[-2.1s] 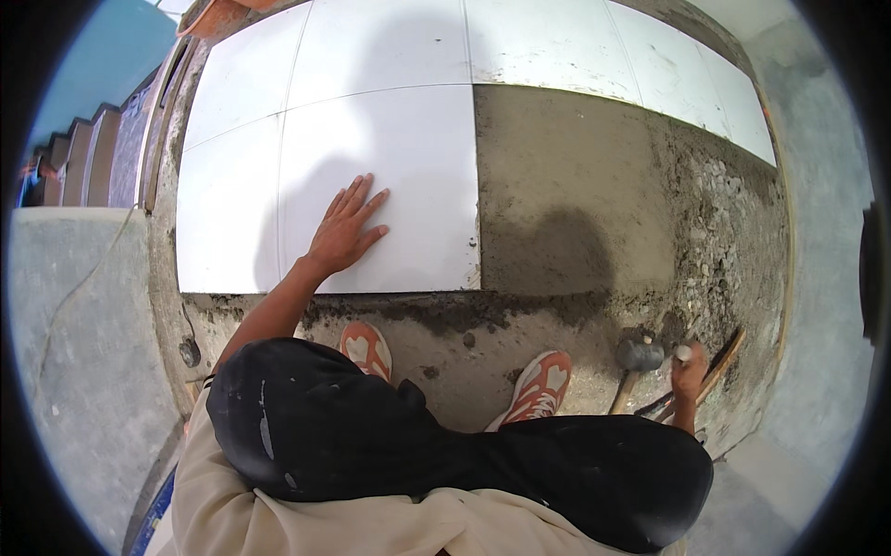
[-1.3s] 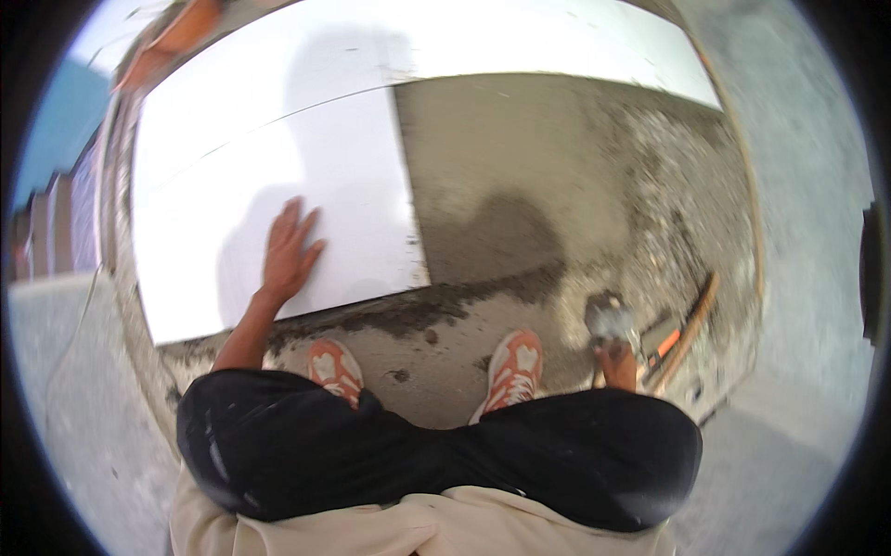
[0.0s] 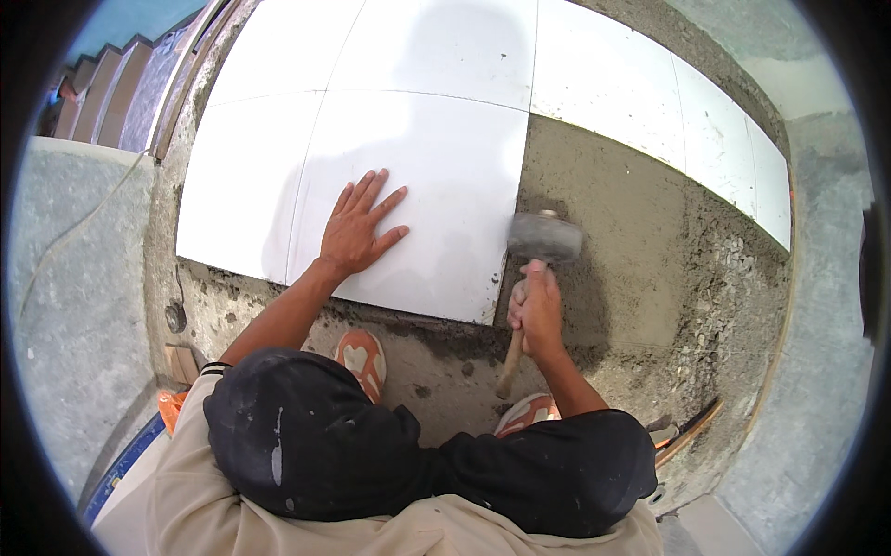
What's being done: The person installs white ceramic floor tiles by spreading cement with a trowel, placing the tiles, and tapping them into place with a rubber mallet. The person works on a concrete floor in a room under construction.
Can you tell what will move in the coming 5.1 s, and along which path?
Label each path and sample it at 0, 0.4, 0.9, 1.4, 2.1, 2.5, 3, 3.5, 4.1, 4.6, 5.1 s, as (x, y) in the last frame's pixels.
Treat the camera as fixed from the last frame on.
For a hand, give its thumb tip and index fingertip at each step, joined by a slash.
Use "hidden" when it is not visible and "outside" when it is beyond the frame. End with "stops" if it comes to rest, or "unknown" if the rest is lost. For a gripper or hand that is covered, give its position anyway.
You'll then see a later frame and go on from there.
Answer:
rubber mallet with wooden handle: (537, 264) (549, 265) (581, 296) hidden hidden hidden hidden (600, 427) (589, 442) (588, 428) (588, 428)
white ceramic tile with terracotta back: hidden hidden hidden outside outside outside outside outside outside outside (340, 549)
right hand: (540, 263)/(526, 271) (546, 262)/(531, 270) (563, 307)/(556, 308) (639, 357)/(646, 365) (623, 346)/(634, 349) (621, 356)/(632, 357) (613, 454)/(618, 454) (574, 474)/(571, 459) (585, 484)/(557, 463) (399, 551)/(387, 539) outside

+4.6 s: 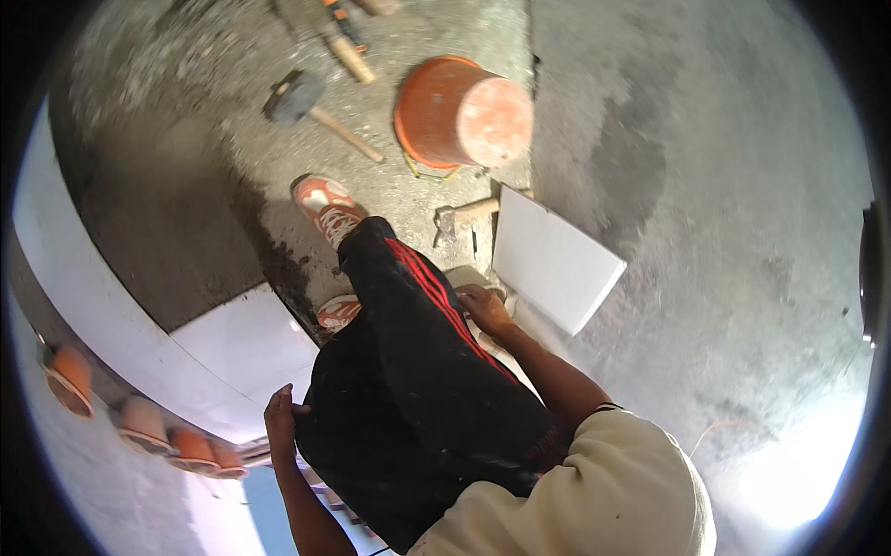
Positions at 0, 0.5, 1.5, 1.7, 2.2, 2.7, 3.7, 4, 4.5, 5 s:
white ceramic tile with terracotta back: (553, 260) (536, 249) (542, 248) (538, 263) (521, 288) (503, 282) (454, 139) (455, 147) (491, 189) (481, 215)
cement-coated trowel with wooden handle: hidden (454, 322) (454, 322) (454, 322) (454, 322) (454, 322) (454, 322) (436, 314) (471, 332) (465, 326)
left hand: (284, 388)/(291, 388) (195, 267)/(191, 254) (455, 341)/(439, 327) (518, 343)/(499, 322) (532, 304)/(518, 298) (510, 363)/(490, 331) (373, 134)/(356, 133) (382, 143)/(366, 140) (417, 223)/(397, 218) (442, 288)/(429, 281)
right hand: (457, 293)/(457, 287) (569, 290)/(589, 287) (571, 292)/(586, 292) (548, 300)/(558, 295) (515, 332)/(528, 315) (519, 324)/(499, 320) (488, 228)/(472, 231) (432, 319)/(433, 330) (472, 352)/(472, 356) (468, 344)/(468, 348)

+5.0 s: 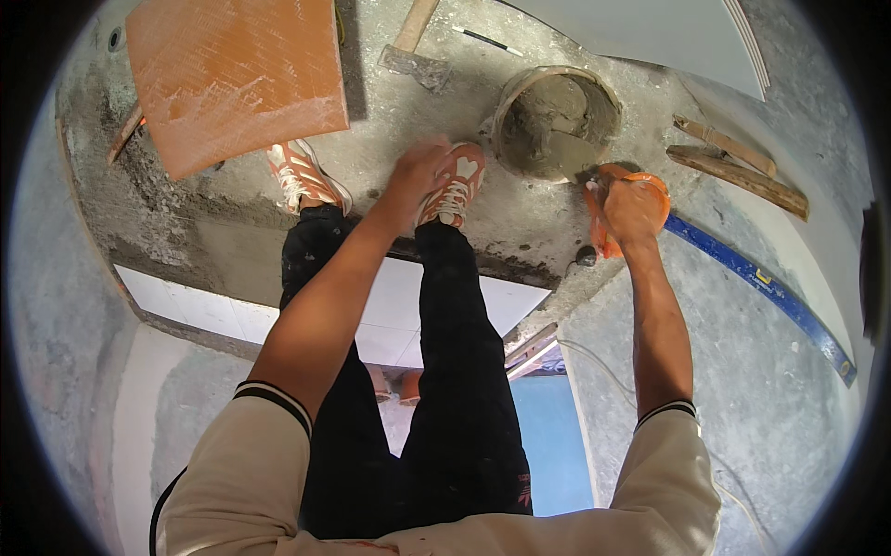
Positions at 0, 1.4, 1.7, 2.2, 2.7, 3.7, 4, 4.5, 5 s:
cement-coated trowel with wooden handle: (582, 161) (547, 135) (562, 159) (577, 135) (547, 163) (536, 162) (529, 160) (537, 145) (529, 175)
left hand: (439, 143)/(445, 139) (467, 91)/(481, 95) (459, 105)/(467, 105) (454, 94)/(467, 96) (456, 87)/(478, 107) (464, 86)/(489, 104) (459, 88)/(476, 101) (454, 90)/(477, 103) (455, 98)/(483, 119)
right hand: (597, 189)/(611, 194) (563, 163)/(569, 164) (578, 183)/(582, 182) (587, 167)/(596, 177) (560, 201)/(572, 199) (542, 181)/(557, 186) (542, 177)/(559, 175) (540, 174)/(556, 171) (537, 202)/(549, 202)

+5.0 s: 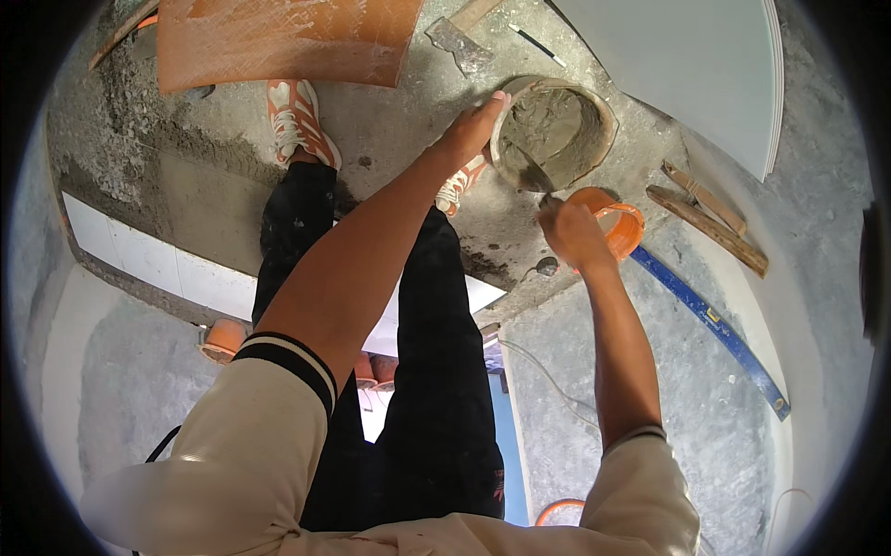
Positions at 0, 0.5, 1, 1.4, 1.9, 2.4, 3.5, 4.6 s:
cement-coated trowel with wooden handle: (540, 185) (538, 173) (555, 167) (540, 183) (555, 174) (575, 180) (547, 191) (541, 182)
left hand: (496, 93)/(507, 119) (502, 94)/(504, 125) (503, 91)/(503, 113) (502, 92)/(495, 118) (501, 93)/(498, 117) (494, 92)/(498, 117) (494, 90)/(498, 103) (460, 102)/(462, 109)
right hand: (543, 211)/(550, 213) (535, 193)/(547, 197) (553, 204)/(562, 203) (538, 205)/(545, 209) (549, 200)/(554, 203) (577, 197)/(586, 209) (537, 226)/(548, 229) (529, 225)/(536, 234)

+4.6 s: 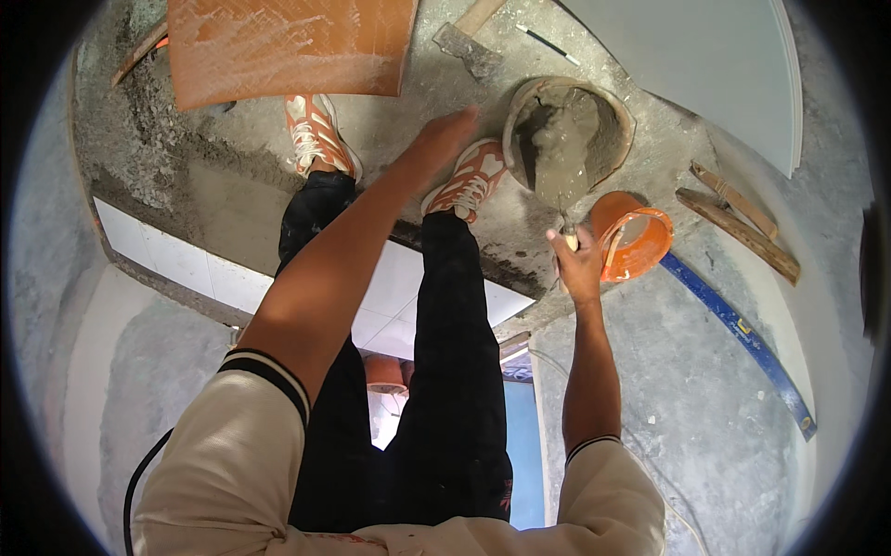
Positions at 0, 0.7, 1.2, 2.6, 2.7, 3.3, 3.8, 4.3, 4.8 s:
white ceramic tile with terracotta back: (290, 39) outside outside outside outside outside outside outside outside
cement-coated trowel with wooden handle: (561, 188) outside outside (259, 36) (276, 28) outside outside outside outside
left hand: (471, 107)/(477, 115) (215, 95)/(247, 87) (198, 67)/(208, 72) (236, 70)/(225, 77) (237, 74)/(225, 80) (245, 75)/(228, 72) (247, 84)/(228, 82) (249, 86)/(229, 83) (241, 87)/(224, 83)
right hand: (549, 233)/(557, 242) (353, 43)/(380, 28) (355, 25)/(376, 52) (265, 33)/(285, 66) (288, 59)/(295, 93) (266, 24)/(301, 23) outside outside outside

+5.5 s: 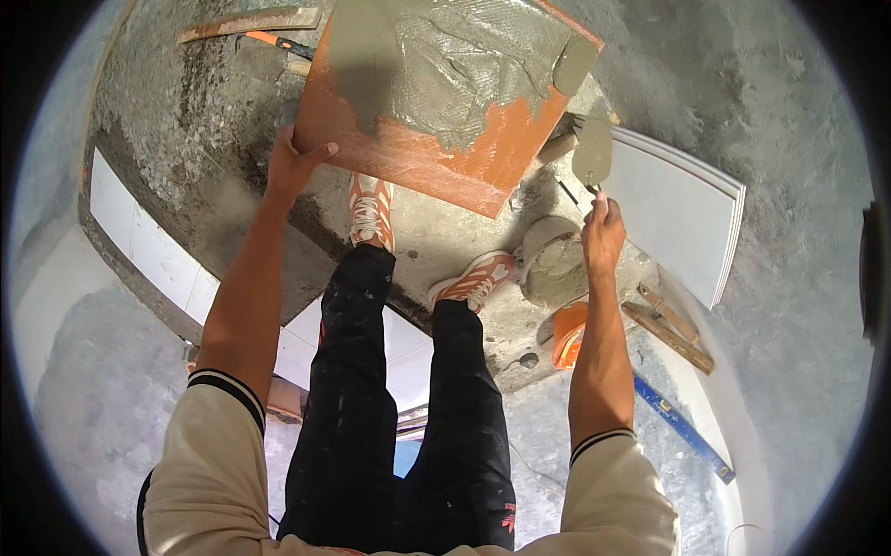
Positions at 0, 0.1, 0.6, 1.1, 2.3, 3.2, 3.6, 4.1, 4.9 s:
white ceramic tile with terracotta back: (443, 79) (445, 81) (446, 77) (440, 71) (414, 68) (441, 73) (449, 86) (451, 89) (450, 93)
cement-coated trowel with wooden handle: (593, 160) (611, 139) (532, 148) (549, 65) (395, 90) (470, 143) (555, 126) (562, 122) (457, 248)
left hand: (334, 143)/(311, 126) (337, 144)/(313, 129) (340, 144)/(313, 120) (349, 143)/(325, 122) (278, 139)/(319, 134) (296, 142)/(315, 142) (292, 142)/(312, 138) (293, 139)/(313, 134) (298, 135)/(314, 133)
right hand: (604, 187)/(597, 199) (623, 170)/(601, 179) (544, 195)/(526, 210) (554, 88)/(533, 107) (416, 105)/(452, 115) (488, 184)/(482, 201) (569, 170)/(562, 187) (596, 152)/(587, 176) (468, 278)/(463, 288)

